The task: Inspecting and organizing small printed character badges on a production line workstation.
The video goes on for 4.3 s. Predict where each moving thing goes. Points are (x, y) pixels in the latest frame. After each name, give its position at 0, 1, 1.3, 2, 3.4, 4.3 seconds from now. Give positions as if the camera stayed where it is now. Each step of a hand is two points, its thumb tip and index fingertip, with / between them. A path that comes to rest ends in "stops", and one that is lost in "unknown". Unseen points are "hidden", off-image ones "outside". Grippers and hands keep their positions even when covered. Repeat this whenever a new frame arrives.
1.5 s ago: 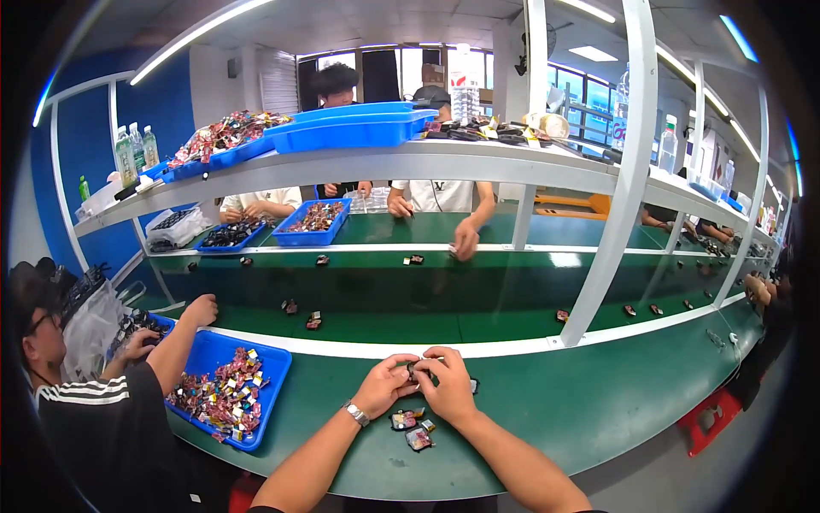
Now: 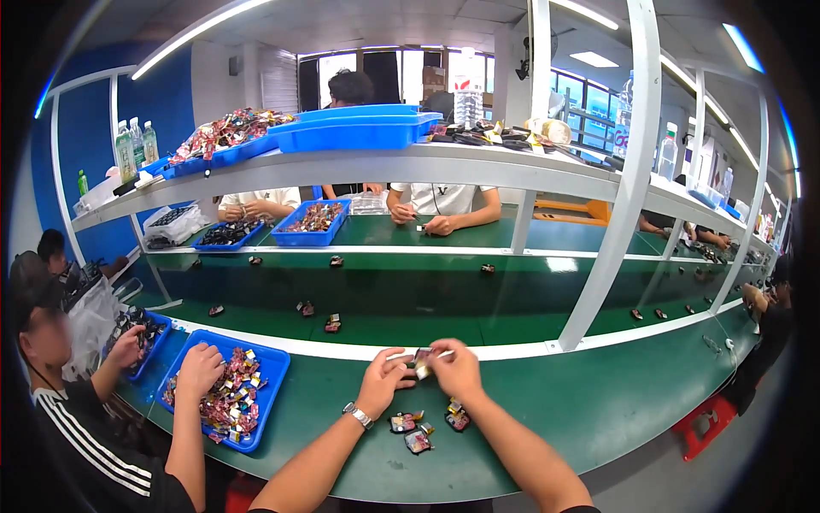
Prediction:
small black printed badge: (422, 363) (496, 328) stops
small black printed badge: hidden (443, 378) (412, 381) stops
right hand: (431, 358)/(433, 348) (451, 390)/(444, 354) (425, 391)/(412, 359) (413, 390)/(412, 383) (415, 384)/(414, 377) (412, 383)/(408, 374)

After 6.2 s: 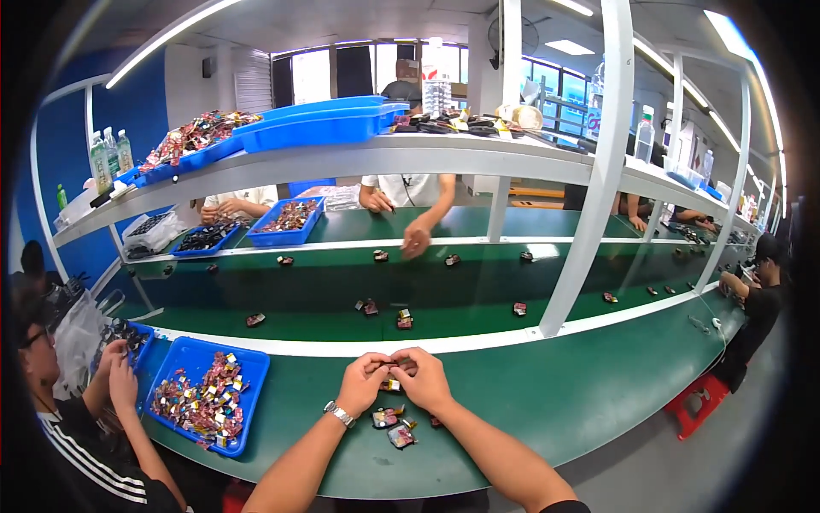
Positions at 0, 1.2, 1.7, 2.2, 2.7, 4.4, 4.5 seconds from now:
small black printed badge: (395, 368) (523, 312) stops
small black printed badge: (404, 319) (395, 358) (389, 364) stops
left hand: (387, 368)/(390, 360) (373, 355)/(385, 354) (382, 366)/(390, 351) (385, 372)/(392, 356) (387, 375)/(394, 358) (381, 370)/(388, 358) (381, 370)/(387, 358)
right hand: (393, 368)/(395, 357) (407, 362)/(406, 335) (398, 374)/(391, 359) (400, 377)/(397, 370) (395, 379)/(393, 374) (391, 375)/(385, 368) (390, 376)/(384, 368)

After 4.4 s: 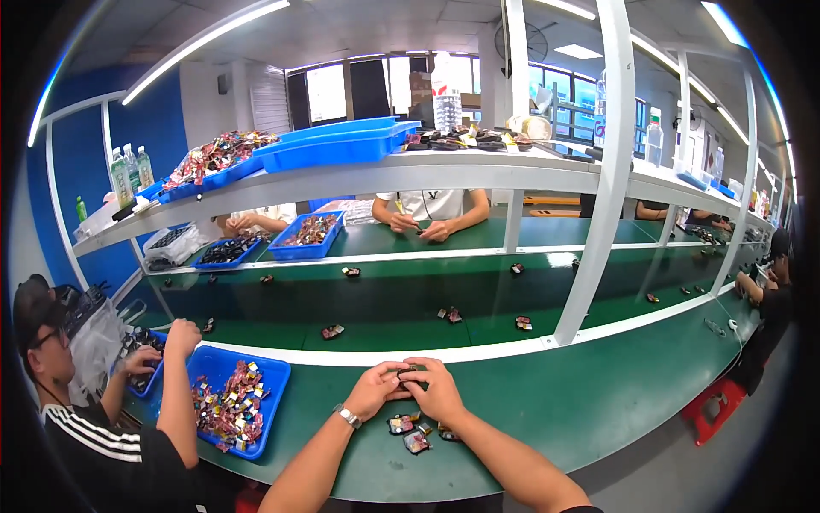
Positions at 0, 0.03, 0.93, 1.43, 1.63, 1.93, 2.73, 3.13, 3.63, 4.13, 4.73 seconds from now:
small black printed badge: (407, 376) (408, 375) (415, 371) (407, 364) (405, 364) (395, 367) (390, 372) (391, 366) (497, 347) stops
small black printed badge: (452, 315) (452, 315) (452, 315) (452, 315) (452, 315) (452, 315) (452, 315) (452, 315) (463, 326) (468, 333) (383, 401)
right hand: (408, 384)/(403, 376) (408, 384)/(402, 377) (407, 383)/(404, 376) (406, 384)/(400, 376) (408, 383)/(404, 375) (411, 379)/(408, 372) (410, 379)/(408, 372) (404, 384)/(405, 367) (477, 310)/(493, 291) (470, 336)/(483, 311) (420, 389)/(408, 360)

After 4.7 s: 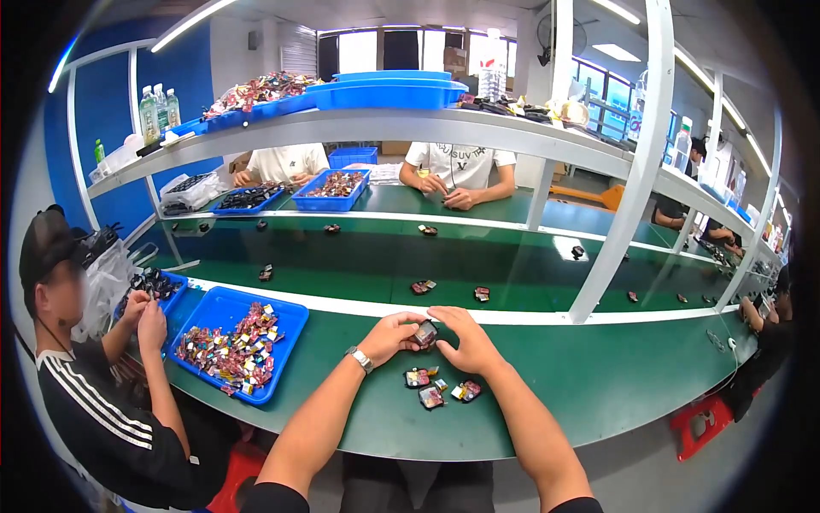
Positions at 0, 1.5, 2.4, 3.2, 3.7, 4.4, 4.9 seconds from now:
small black printed badge: (424, 335) (448, 326) (453, 323) (448, 322) (433, 323) (440, 318) (448, 282)
left hand: (416, 327)/(426, 320) (419, 331)/(428, 323) (420, 326)/(425, 316) (420, 325)/(425, 314) (422, 326)/(427, 316) (423, 326)/(426, 317) (418, 320)/(417, 305)
right hand: (438, 345)/(431, 312) (429, 341)/(429, 337) (430, 334)/(427, 326) (432, 331)/(431, 324) (431, 332)/(430, 324) (430, 332)/(431, 322) (436, 298)/(440, 288)

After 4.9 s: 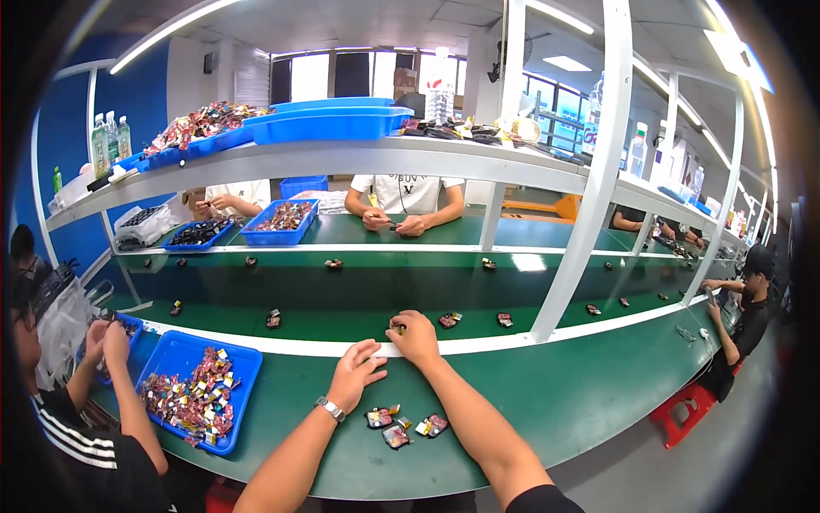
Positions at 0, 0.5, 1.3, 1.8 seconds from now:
small black printed badge: (450, 319) (458, 319) (396, 361) (388, 361)
left hand: (373, 358)/(371, 342) (379, 366)/(383, 352) (388, 366)/(395, 350) (378, 362)/(384, 349)
right hand: (390, 332)/(394, 321) (466, 331)/(459, 304) (390, 374)/(402, 348) (397, 369)/(389, 358)

